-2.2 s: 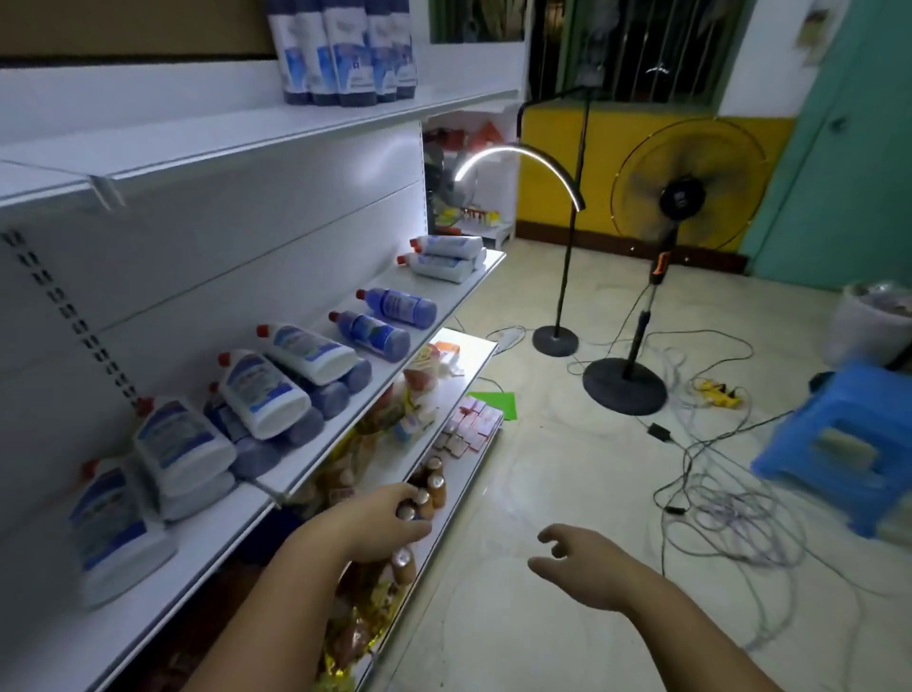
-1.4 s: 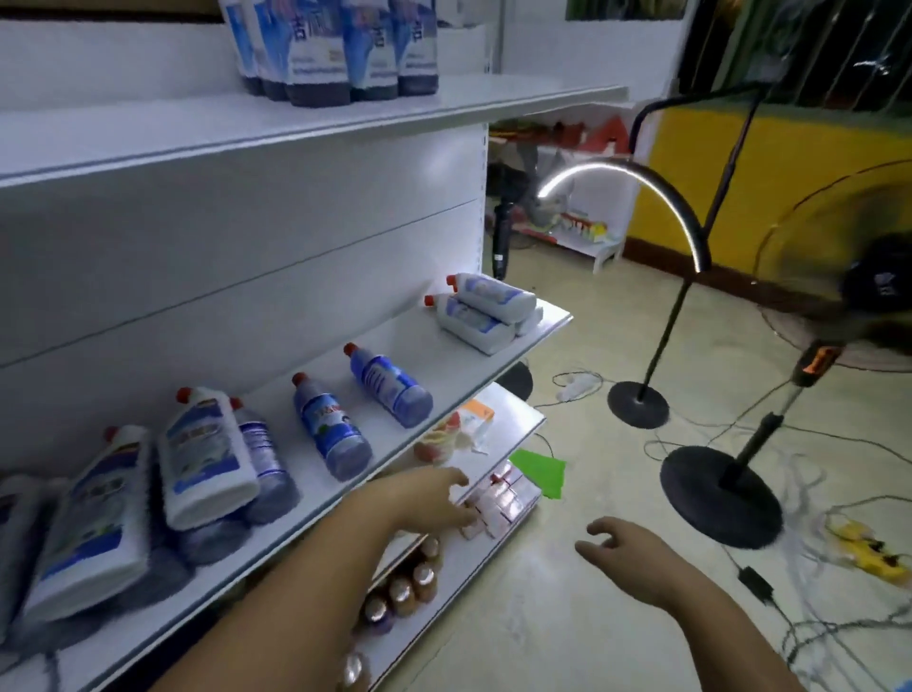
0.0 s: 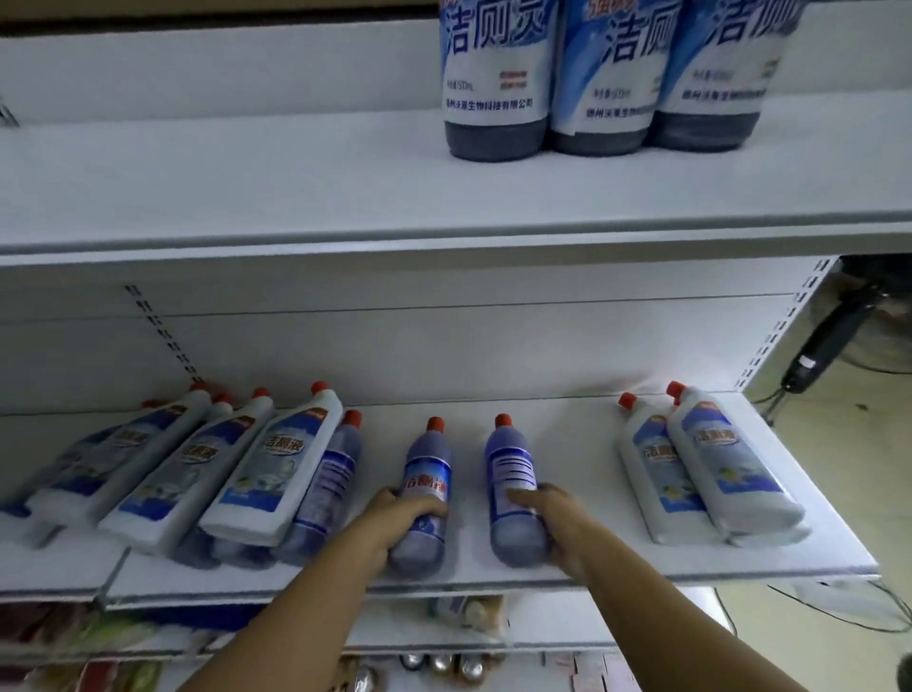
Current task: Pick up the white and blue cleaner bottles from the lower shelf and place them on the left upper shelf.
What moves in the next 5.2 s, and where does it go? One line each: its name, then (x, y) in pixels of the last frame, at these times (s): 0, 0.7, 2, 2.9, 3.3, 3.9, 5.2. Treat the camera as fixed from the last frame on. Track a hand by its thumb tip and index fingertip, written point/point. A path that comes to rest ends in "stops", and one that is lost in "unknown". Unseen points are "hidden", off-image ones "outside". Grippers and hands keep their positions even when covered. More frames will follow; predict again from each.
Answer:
blue cleaner bottle with red cap: (423, 499) (224, 651) hidden outside outside outside outside
blue cleaner bottle with red cap: (513, 492) (400, 610) hidden outside outside outside outside
white angled-neck cleaner bottle: (190, 474) (190, 474) (190, 474) (190, 474) (190, 474) (190, 474) (150, 482)
white angled-neck cleaner bottle: (278, 468) (278, 468) (278, 468) (278, 468) (278, 468) (278, 468) (235, 474)
left hand: (451, 508)/(426, 499) (192, 647)/(269, 603) unknown
right hand: (496, 498)/(511, 493) (435, 671)/(366, 611) unknown

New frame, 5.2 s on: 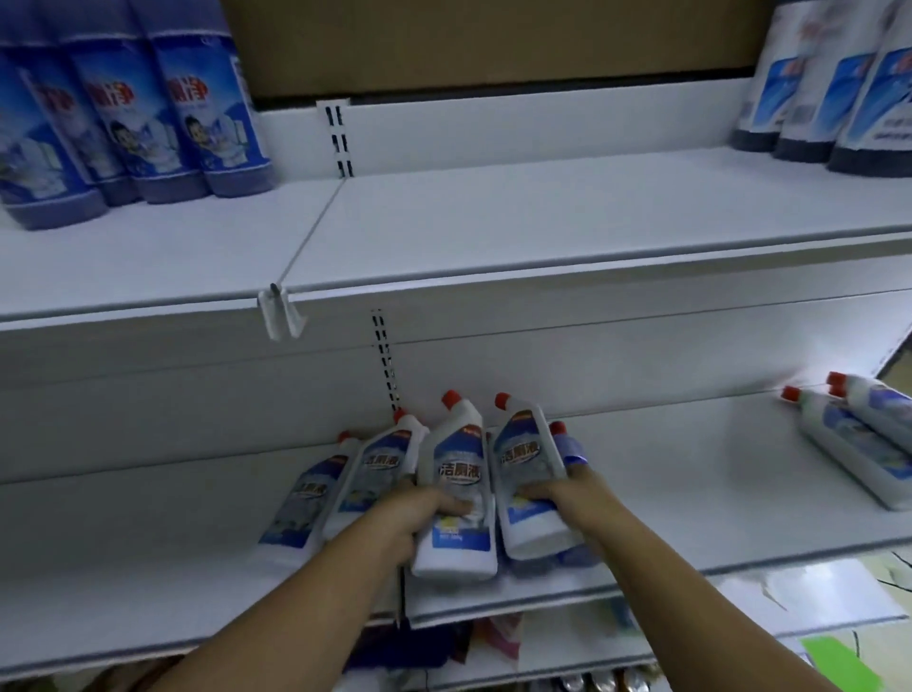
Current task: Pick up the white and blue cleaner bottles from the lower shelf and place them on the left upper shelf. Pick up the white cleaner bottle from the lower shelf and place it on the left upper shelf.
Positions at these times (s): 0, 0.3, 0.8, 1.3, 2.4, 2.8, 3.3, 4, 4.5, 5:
white angled-neck cleaner bottle: (456, 492) (315, 548) outside hidden outside outside outside hidden hidden hidden
white angled-neck cleaner bottle: (529, 478) (422, 532) outside hidden outside outside outside hidden hidden hidden
left hand: (477, 521)/(464, 496) (337, 603)/(341, 556) outside unknown
right hand: (517, 492)/(529, 475) (422, 557)/(435, 532) outside unknown

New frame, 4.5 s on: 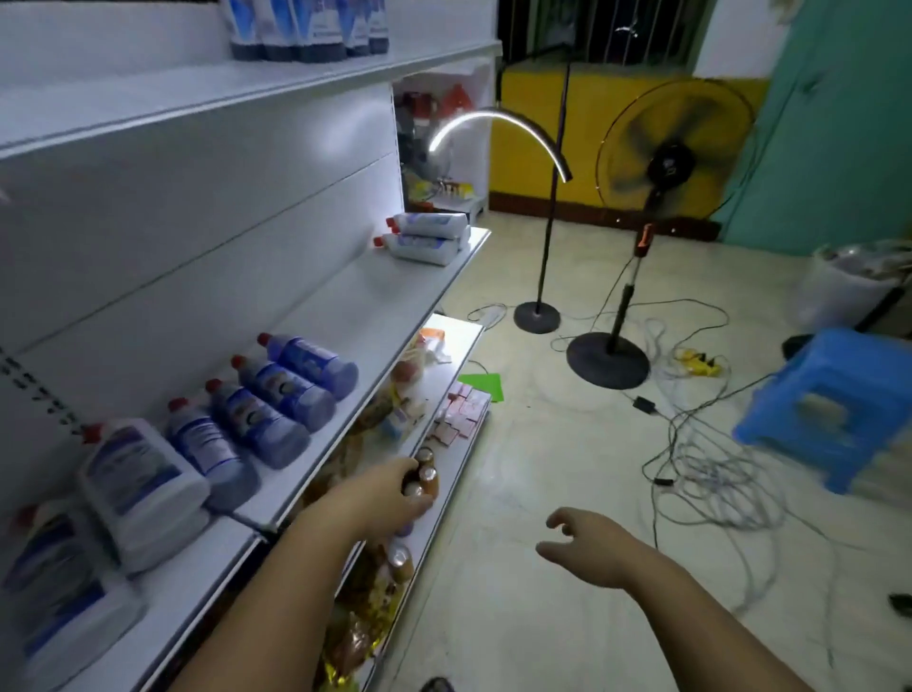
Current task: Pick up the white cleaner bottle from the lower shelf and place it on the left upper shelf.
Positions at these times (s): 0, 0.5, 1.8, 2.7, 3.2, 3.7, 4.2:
white angled-neck cleaner bottle: (430, 224) (430, 224) (434, 221) (433, 211) (450, 234) (458, 355) hidden
white angled-neck cleaner bottle: hidden (457, 235) (457, 235) (444, 222) (464, 208) (454, 291) (126, 646)
left hand: (431, 501)/(432, 492) (515, 326)/(502, 319) (449, 209)/(406, 225) (456, 205)/(432, 214) (483, 231)/(453, 234) (505, 323)/(457, 350) outside
right hand: (535, 541)/(544, 521) (600, 376)/(606, 378) (490, 208)/(486, 213) (447, 228)/(446, 226) (469, 206)/(455, 218) (483, 296)/(428, 300) (272, 594)/(103, 639)

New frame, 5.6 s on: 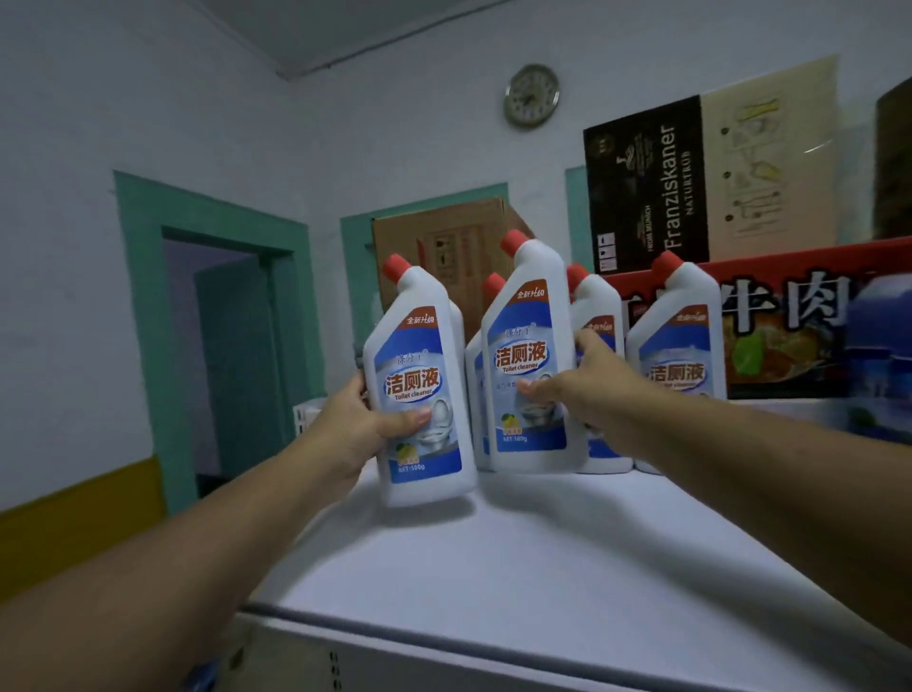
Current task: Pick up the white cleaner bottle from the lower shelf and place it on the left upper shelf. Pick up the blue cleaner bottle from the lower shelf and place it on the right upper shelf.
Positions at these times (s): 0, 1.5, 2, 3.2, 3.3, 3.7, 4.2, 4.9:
white angled-neck cleaner bottle: (532, 357) (503, 380) (514, 388) stops
left hand: (439, 410)/(420, 378) (448, 458)/(421, 398) (361, 386)/(371, 358) unknown
right hand: (511, 377)/(538, 342) (502, 465)/(541, 378) (592, 445)/(611, 422) unknown

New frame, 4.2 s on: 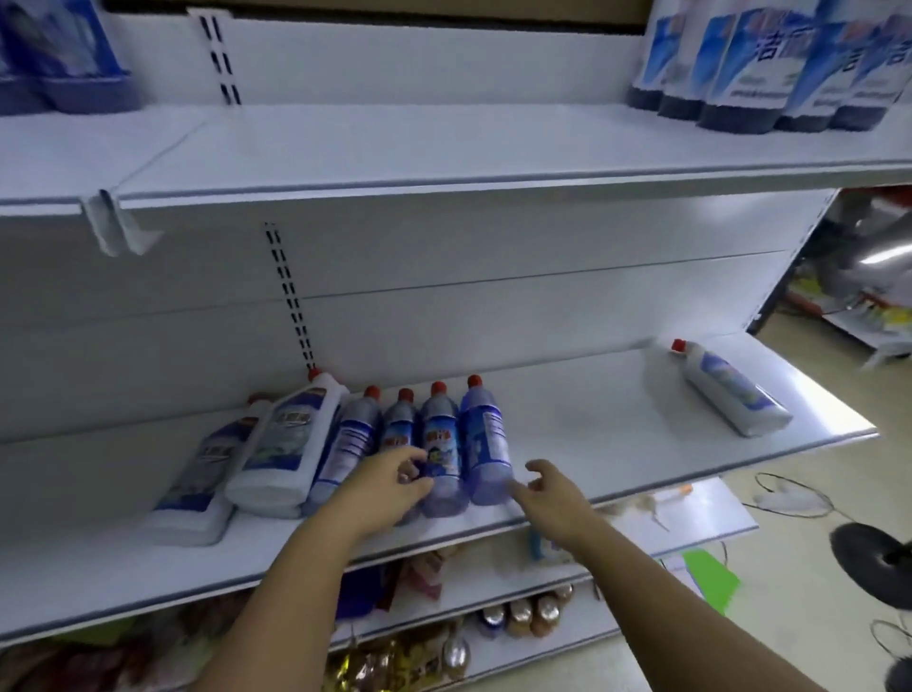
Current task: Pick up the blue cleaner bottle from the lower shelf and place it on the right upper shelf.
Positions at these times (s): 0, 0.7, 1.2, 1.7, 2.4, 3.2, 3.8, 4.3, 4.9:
blue cleaner bottle with red cap: (442, 449) (465, 446) (503, 462) (426, 554) hidden outside outside outside outside
blue cleaner bottle with red cap: (484, 442) (515, 438) (582, 450) (530, 515) outside outside outside outside outside
left hand: (432, 477)/(429, 452) (496, 463)/(462, 466) (532, 497)/(510, 466) (508, 672)/(436, 541) unknown
right hand: (503, 474)/(523, 462) (514, 447)/(510, 462) (609, 509)/(562, 474) (589, 616)/(492, 551) unknown

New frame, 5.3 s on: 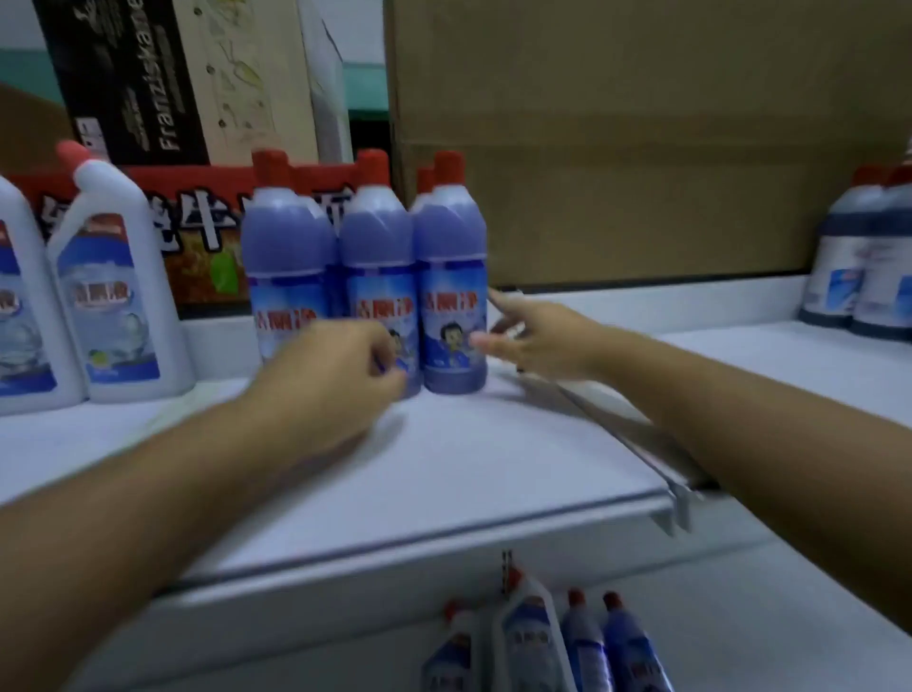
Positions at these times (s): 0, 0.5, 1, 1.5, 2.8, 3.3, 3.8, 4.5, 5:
blue cleaner bottle with red cap: (586, 645) (586, 645) (603, 663) (662, 684) outside (170, 334) (263, 310) (280, 303) (280, 303)
blue cleaner bottle with red cap: (634, 649) (634, 649) (645, 677) outside outside (601, 338) (399, 301) (374, 296) (374, 296)
left hand: (407, 363)/(393, 369) (670, 689)/outside outside/(599, 660) outside unknown
right hand: (463, 336)/(461, 301) (720, 610)/(709, 625) outside outside unknown

